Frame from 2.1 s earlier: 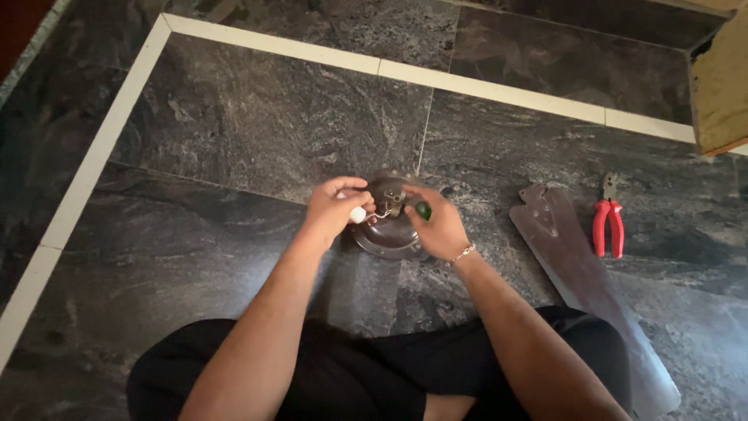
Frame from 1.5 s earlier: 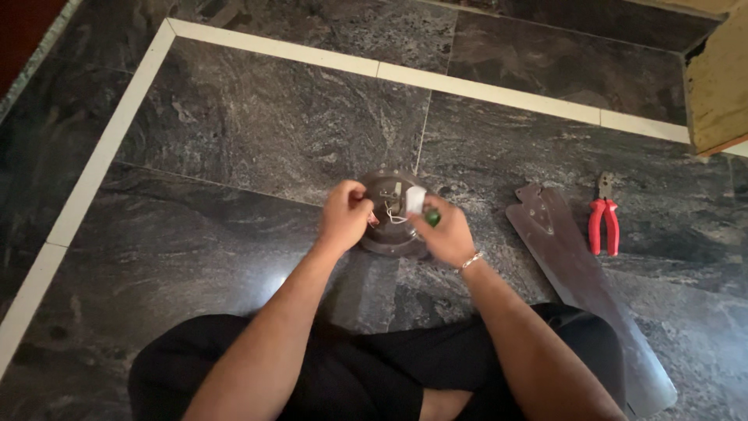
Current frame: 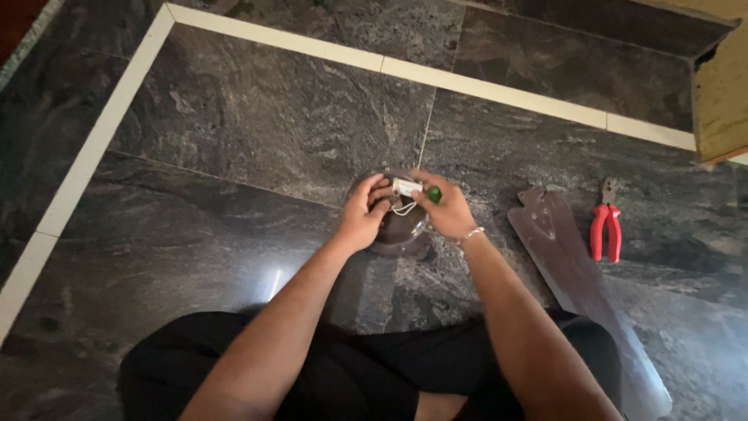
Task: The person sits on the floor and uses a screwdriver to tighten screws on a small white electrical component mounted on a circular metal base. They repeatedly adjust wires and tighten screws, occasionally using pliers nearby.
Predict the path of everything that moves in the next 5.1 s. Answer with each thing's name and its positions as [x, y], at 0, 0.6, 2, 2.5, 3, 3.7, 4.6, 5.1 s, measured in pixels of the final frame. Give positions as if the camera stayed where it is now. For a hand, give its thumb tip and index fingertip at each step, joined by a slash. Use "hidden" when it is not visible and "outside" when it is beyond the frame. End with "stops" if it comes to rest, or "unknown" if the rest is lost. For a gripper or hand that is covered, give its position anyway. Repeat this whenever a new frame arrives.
white cylindrical capacitor: [407, 187] [403, 185] [395, 185] [395, 185] [393, 179] stops
green-handled screwdriver: [434, 195] [434, 193] [432, 194] [433, 194] [436, 192] [458, 191] [432, 214] [431, 216]
round metal fan motor housing: [395, 215] [396, 216] [395, 212] [395, 211] [395, 207] [388, 198] [391, 204] [392, 203]
left hand: [387, 204]/[383, 177] [391, 205]/[389, 177] [383, 199]/[384, 176] [381, 198]/[384, 174] [403, 210]/[389, 174] [394, 242]/[387, 206] [372, 238]/[380, 219] [373, 243]/[378, 202]
right hand: [415, 196]/[414, 176] [419, 186]/[419, 180] [415, 190]/[413, 185] [416, 195]/[411, 179] [422, 194]/[411, 180] [453, 160]/[445, 175] [419, 198]/[429, 207] [413, 204]/[427, 210]

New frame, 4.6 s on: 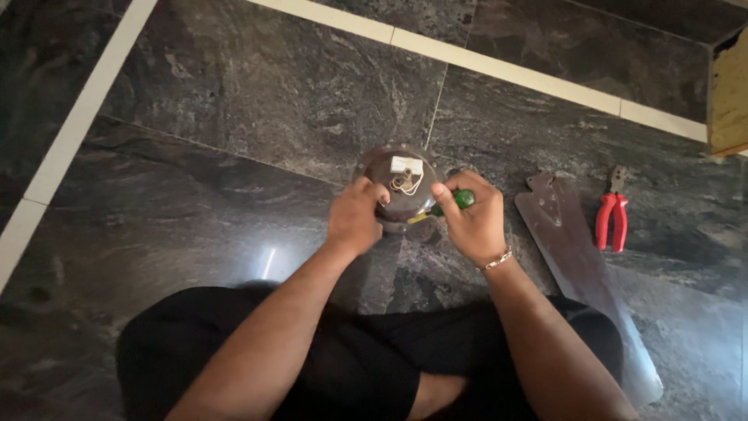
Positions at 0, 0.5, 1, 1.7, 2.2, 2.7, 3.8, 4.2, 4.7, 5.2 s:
green-handled screwdriver: [445, 205] [444, 207] [445, 207] [442, 210] [437, 213] [436, 217] [433, 212] [409, 226] [422, 218] [451, 208]
left hand: [375, 222]/[385, 203] [376, 229]/[384, 185] [384, 232]/[388, 180] [392, 237]/[388, 179] [403, 238]/[391, 179] [406, 237]/[390, 178] [403, 239]/[389, 176] [398, 240]/[390, 179] [390, 242]/[392, 174] [398, 243]/[387, 172]
right hand: [432, 187]/[442, 196] [425, 193]/[439, 200] [419, 195]/[437, 201] [411, 204]/[431, 205] [407, 209]/[429, 205] [401, 216]/[426, 212] [418, 199]/[418, 220] [442, 190]/[427, 218] [471, 184]/[443, 208] [499, 173]/[472, 199]

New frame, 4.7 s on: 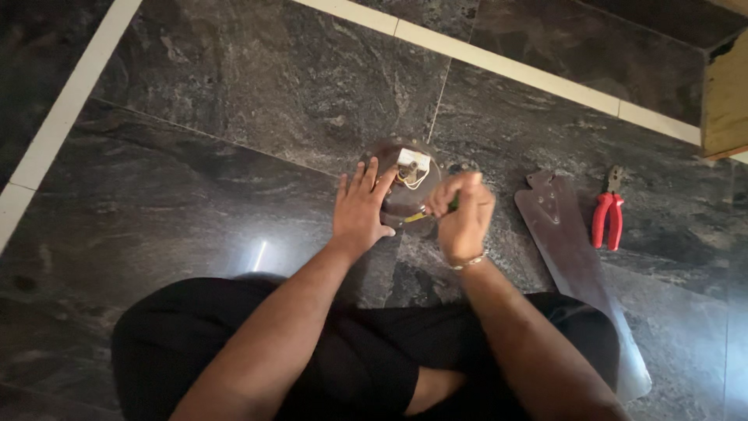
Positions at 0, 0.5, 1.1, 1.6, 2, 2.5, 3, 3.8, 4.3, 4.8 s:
green-handled screwdriver: [428, 212] [457, 202] [469, 189] [461, 196] [461, 179] [456, 189] [467, 168] [467, 171] [474, 172] [479, 179]
left hand: [391, 235]/[395, 168] [399, 237]/[391, 165] [408, 231]/[387, 159] [407, 235]/[388, 163] [410, 233]/[391, 163] stops
right hand: [478, 178]/[448, 202] [506, 167]/[477, 193] [500, 158]/[484, 168] [489, 164]/[477, 177] [475, 149]/[479, 153] [460, 168]/[461, 160] [450, 172]/[471, 152] [459, 174]/[463, 154] [460, 170]/[466, 154] [460, 168]/[467, 159]

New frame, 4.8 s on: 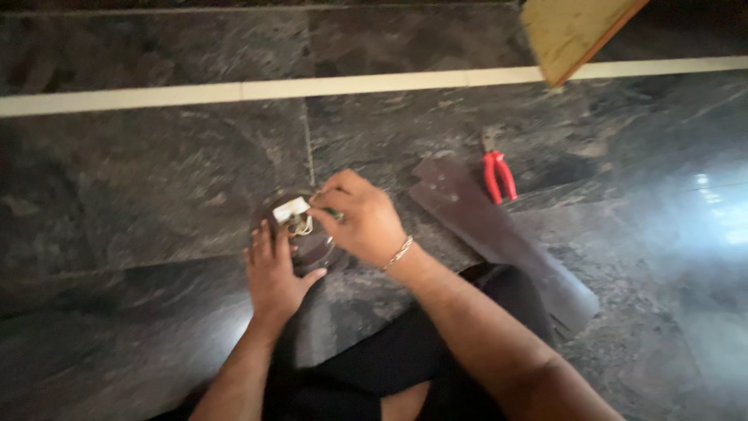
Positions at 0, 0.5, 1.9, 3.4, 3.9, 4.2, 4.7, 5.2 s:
right hand: [313, 211]/[315, 202] [311, 213]/[313, 205] [336, 196]/[334, 187] [332, 196]/[331, 187] [326, 199]/[331, 187] [323, 202]/[329, 186] [331, 194]/[329, 182] [331, 196]/[332, 186]

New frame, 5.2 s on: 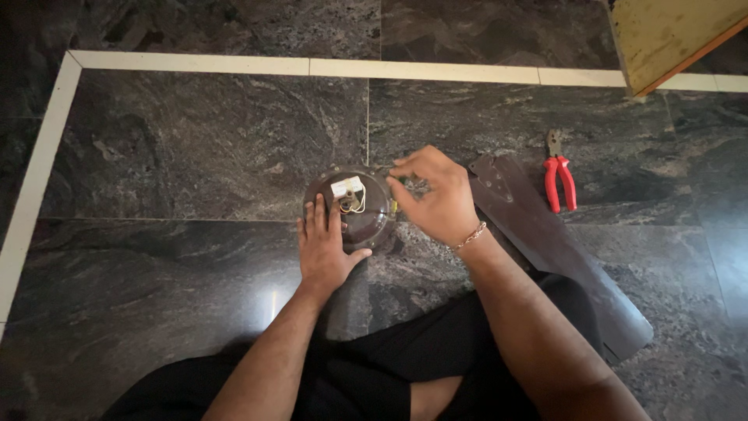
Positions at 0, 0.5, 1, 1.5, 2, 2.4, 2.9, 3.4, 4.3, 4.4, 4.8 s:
left hand: [370, 255]/[333, 199] [365, 235]/[340, 195] [367, 238]/[353, 196] [367, 238]/[352, 194] [369, 241]/[352, 195] stops

